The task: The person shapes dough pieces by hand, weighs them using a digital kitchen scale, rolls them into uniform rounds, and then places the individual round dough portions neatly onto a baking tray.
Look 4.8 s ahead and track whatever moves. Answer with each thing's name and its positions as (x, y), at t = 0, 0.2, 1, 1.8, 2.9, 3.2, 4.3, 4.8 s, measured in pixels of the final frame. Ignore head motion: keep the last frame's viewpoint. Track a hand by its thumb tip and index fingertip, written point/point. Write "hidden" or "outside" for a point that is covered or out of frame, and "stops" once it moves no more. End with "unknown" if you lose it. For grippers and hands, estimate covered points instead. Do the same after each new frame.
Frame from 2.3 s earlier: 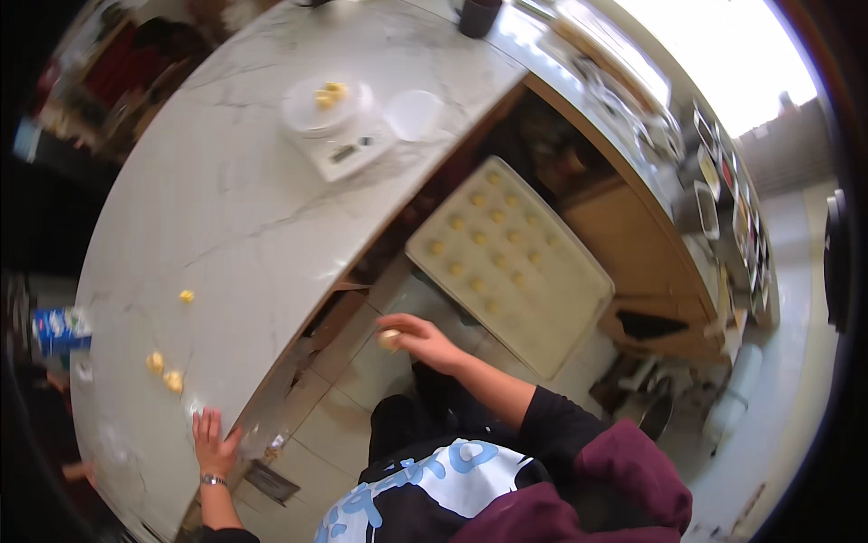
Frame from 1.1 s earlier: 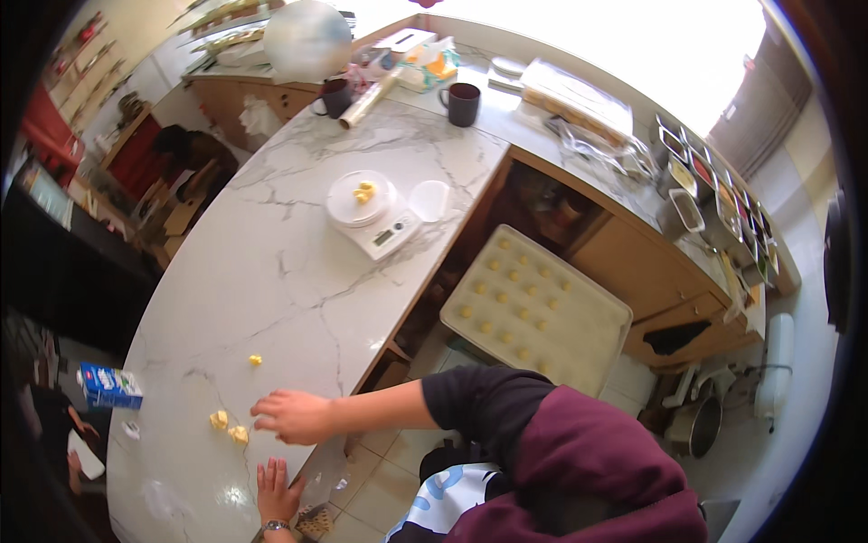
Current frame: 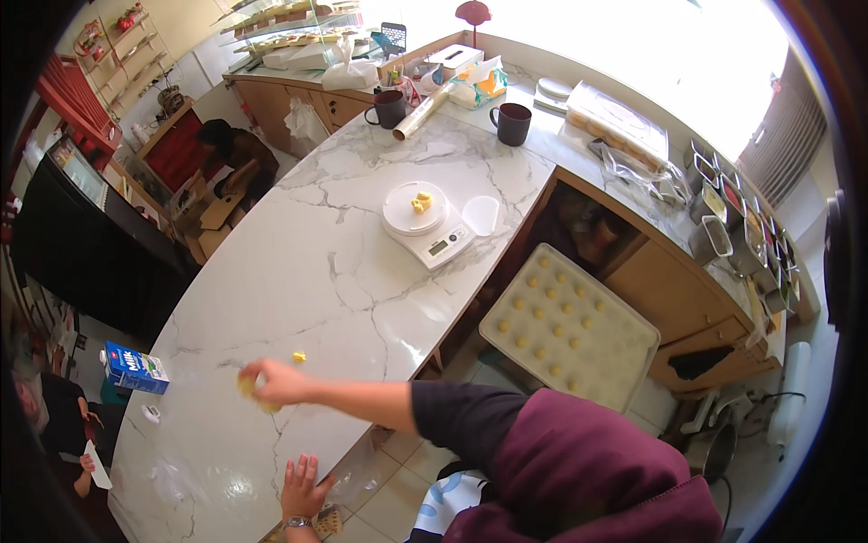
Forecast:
yellow dough portion: (266, 400) (338, 297) hidden hidden (387, 358) (386, 348) (441, 382) (591, 379)
yellow dough portion: (247, 386) (338, 286) stops
left hand: (326, 482)/(327, 478) (330, 474)/(333, 471) (318, 478)/(320, 469) (323, 476)/(322, 464) (341, 473)/(344, 467) (341, 471)/(342, 464) (326, 481)/(330, 477) (291, 484)/(299, 481)
right hand: (258, 396)/(243, 375) (338, 322)/(327, 299) (349, 347)/(343, 345) (375, 343)/(373, 339) (387, 363)/(377, 358) (390, 348)/(381, 325) (448, 390)/(429, 367) (589, 378)/(596, 374)

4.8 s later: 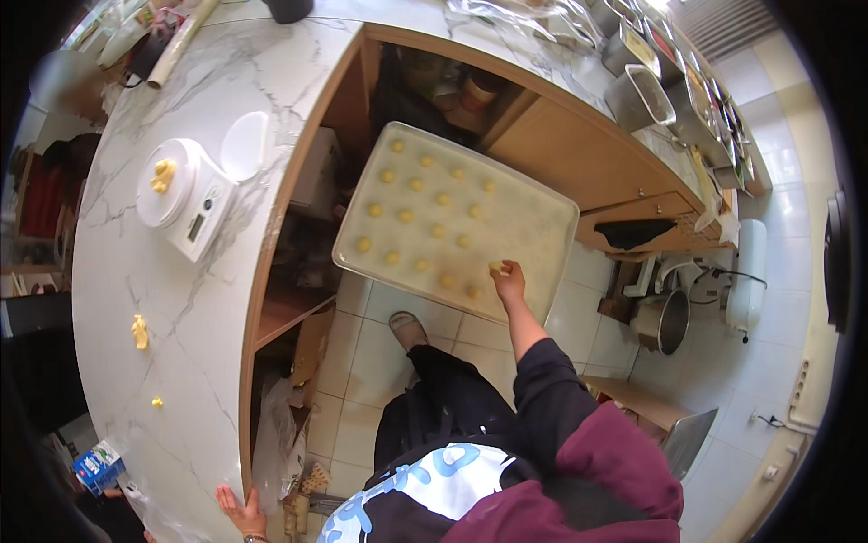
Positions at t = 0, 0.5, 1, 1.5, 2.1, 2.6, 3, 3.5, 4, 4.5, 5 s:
yellow dough portion: (140, 331) (140, 331) (146, 338) (180, 344) hidden hidden hidden (180, 379) (176, 395) (171, 414) (508, 254)
left hand: (246, 495)/(250, 490) (254, 491)/(257, 485) (267, 479)/(265, 474) (265, 470)/(261, 463) (272, 478)/(265, 473) (272, 474)/(261, 467) (271, 473)/(265, 470) (269, 477)/(263, 471) (269, 474)/(265, 471) (266, 478)/(263, 474) (250, 497)/(232, 484)
right hand: (490, 269)/(500, 260) (495, 231)/(497, 225) (156, 331)/(139, 321) (162, 310)/(157, 302) (224, 368)/(219, 362) (207, 310)/(201, 309) (197, 304)/(190, 301) (204, 331)/(173, 301) (188, 315)/(181, 313) (231, 370)/(201, 350) (496, 257)/(504, 250)

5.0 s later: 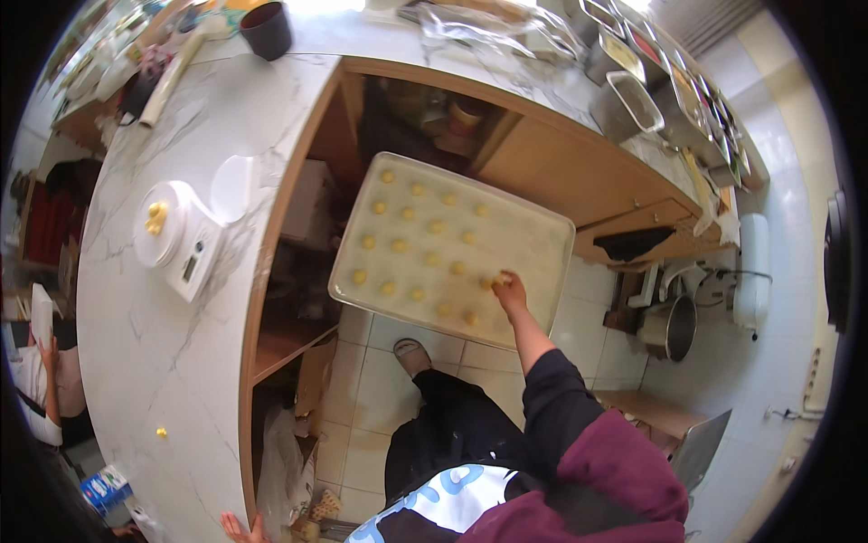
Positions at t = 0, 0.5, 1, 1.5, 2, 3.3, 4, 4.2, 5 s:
yellow dough portion: (484, 282) (484, 282) (339, 297) hidden hidden (244, 438) (484, 286) (472, 284) (472, 284)
yellow dough portion: (499, 280) (481, 242) stops
yellow dough portion: (156, 217) (156, 217) (156, 217) (156, 217) (156, 217) (156, 217) (156, 217) (156, 217) (216, 402)
left hand: (257, 524)/(239, 512) (249, 532)/(229, 518) (271, 520)/(271, 517) (274, 500)/(273, 495) (277, 506)/(275, 502) (268, 514)/(270, 511) (260, 531)/(240, 517) (258, 518)/(262, 513) (275, 508)/(273, 503)
right hand: (491, 282)/(499, 274) (485, 261)/(496, 249) (355, 297)/(350, 282) (192, 409)/(185, 405) (223, 420)/(215, 417) (270, 433)/(246, 412) (482, 290)/(497, 278) (489, 272)/(505, 263) (218, 396)/(209, 387)

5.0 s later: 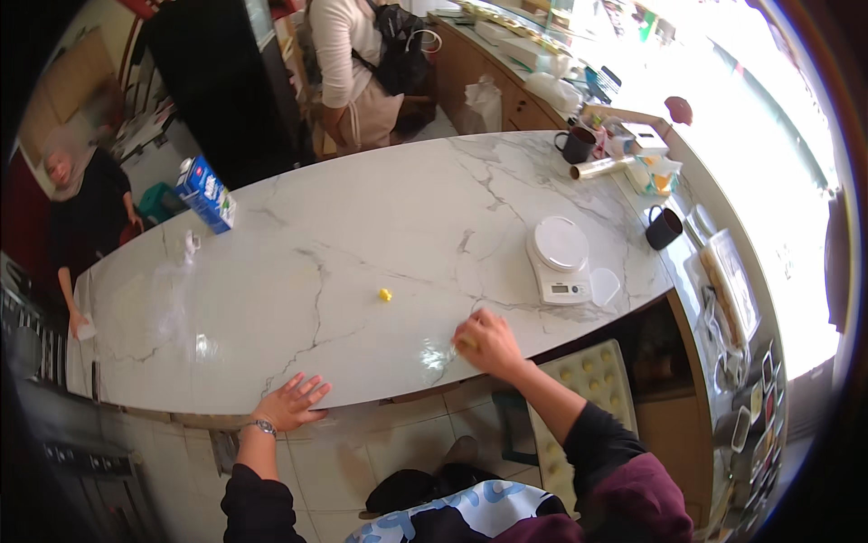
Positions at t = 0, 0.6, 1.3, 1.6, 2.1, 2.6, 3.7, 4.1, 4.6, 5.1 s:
yellow dough portion: (465, 345) hidden hidden hidden (464, 323) hidden (504, 426) (575, 479) (608, 448) (583, 476)
translucent plastic sheet: (339, 421) (339, 421) (339, 421) (339, 421) (339, 421) (339, 421) (339, 421) (339, 421) (431, 469) (432, 489)
left hand: (318, 413)/(324, 410) (330, 407)/(335, 404) (328, 408)/(333, 408) (328, 409)/(329, 407) (326, 411)/(329, 403) (329, 411)/(331, 406) (299, 404)/(303, 402) (301, 406)/(300, 380) (418, 508)/(406, 492) (418, 520)/(409, 513)
right hand: (459, 341)/(463, 331) (437, 311)/(439, 305) (470, 286)/(475, 281) (475, 307)/(479, 302) (466, 332)/(467, 305) (466, 306)/(466, 300) (511, 421)/(507, 409) (581, 474)/(581, 475) (604, 448)/(611, 447) (580, 474)/(591, 471)

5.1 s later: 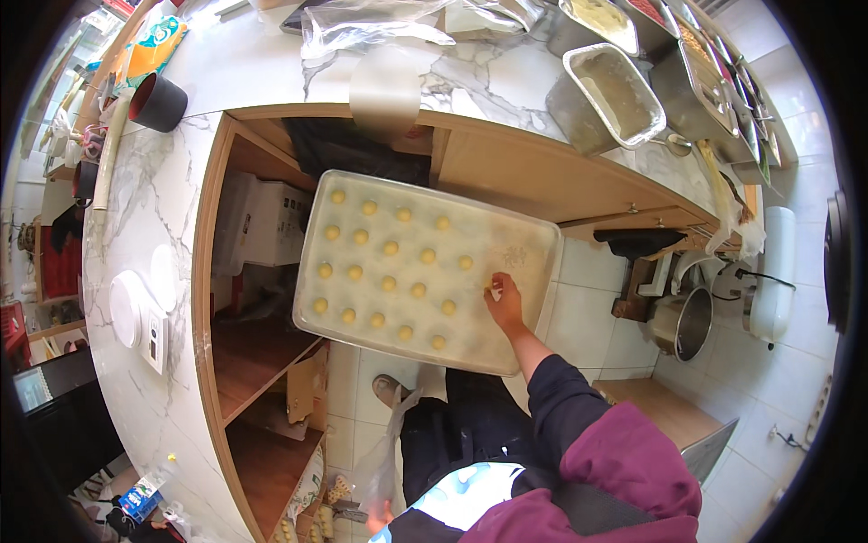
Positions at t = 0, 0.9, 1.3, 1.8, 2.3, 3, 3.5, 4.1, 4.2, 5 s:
yellow dough portion: (490, 292) hidden hidden hidden hidden hidden hidden (484, 328) stops
metal baking tray: (425, 273) (425, 273) (425, 273) (425, 273) (425, 273) (425, 273) (425, 273) (425, 273) (425, 273) (443, 294)
translucent plastic sheet: (384, 455) (368, 470) (322, 534) outside outside (330, 449) hidden hidden hidden hidden
left hand: (389, 501)/(381, 499) (356, 519)/(351, 509) outside outside outside (419, 525)/(422, 519) (420, 532)/(426, 527) (385, 465)/(386, 461) (407, 440)/(406, 436) (354, 342)/(336, 345)
right hand: (485, 290)/(494, 274) (393, 461)/(387, 450) (340, 537)/(332, 527) outside outside (289, 456)/(282, 447) (271, 447)/(264, 437) (535, 310)/(547, 302) (553, 299)/(562, 298) (558, 288)/(561, 288)

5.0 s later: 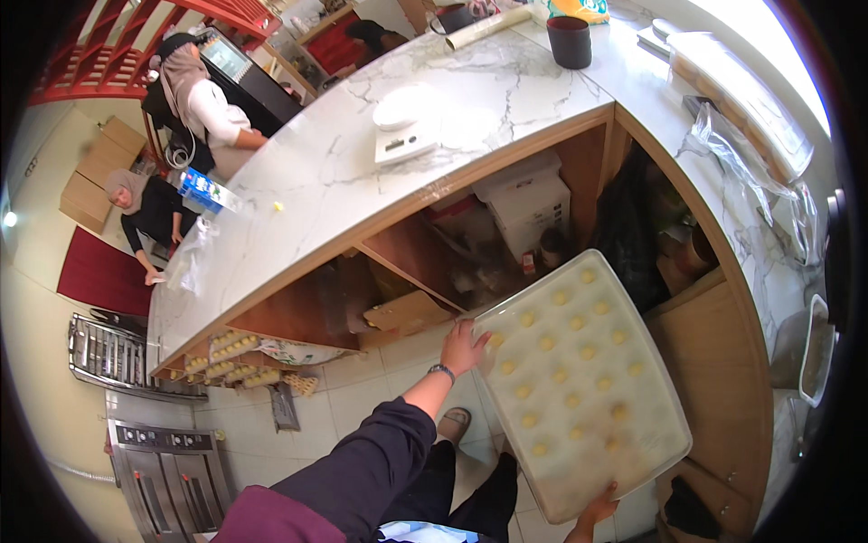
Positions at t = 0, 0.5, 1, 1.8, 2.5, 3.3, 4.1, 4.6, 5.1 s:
yellow dough ball: (538, 449) (551, 482) (486, 495) (350, 435) (342, 390) hidden hidden hidden hidden
yellow dough portion: (576, 433) (586, 459) (492, 460) (329, 429) (328, 391) hidden hidden hidden hidden
yellow dough portion: (618, 410) (587, 421) (354, 422) (207, 426) (234, 402) hidden hidden hidden hidden
yellow dough portion: (612, 443) (587, 455) (373, 444) (206, 415) (228, 391) hidden hidden hidden hidden
metal baking tray: (576, 384) (558, 400) (387, 425) (259, 443) (282, 418) (277, 391) hidden hidden hidden
left hand: (488, 335)/(473, 321) (481, 339)/(471, 362) (324, 446)/(342, 464) (290, 527)/(315, 522) (310, 497)/(335, 492) (311, 450)/(332, 442) (298, 366)/(310, 355) (291, 352)/(302, 345) (296, 351)/(307, 349)
right hand: (618, 480)/(615, 484) (642, 492)/(636, 498) (575, 437)/(581, 433) (287, 365)/(298, 353) (284, 337)/(294, 323) (306, 376)/(304, 366) (323, 372)/(318, 357) (323, 372)/(326, 367) (377, 401)/(384, 400)

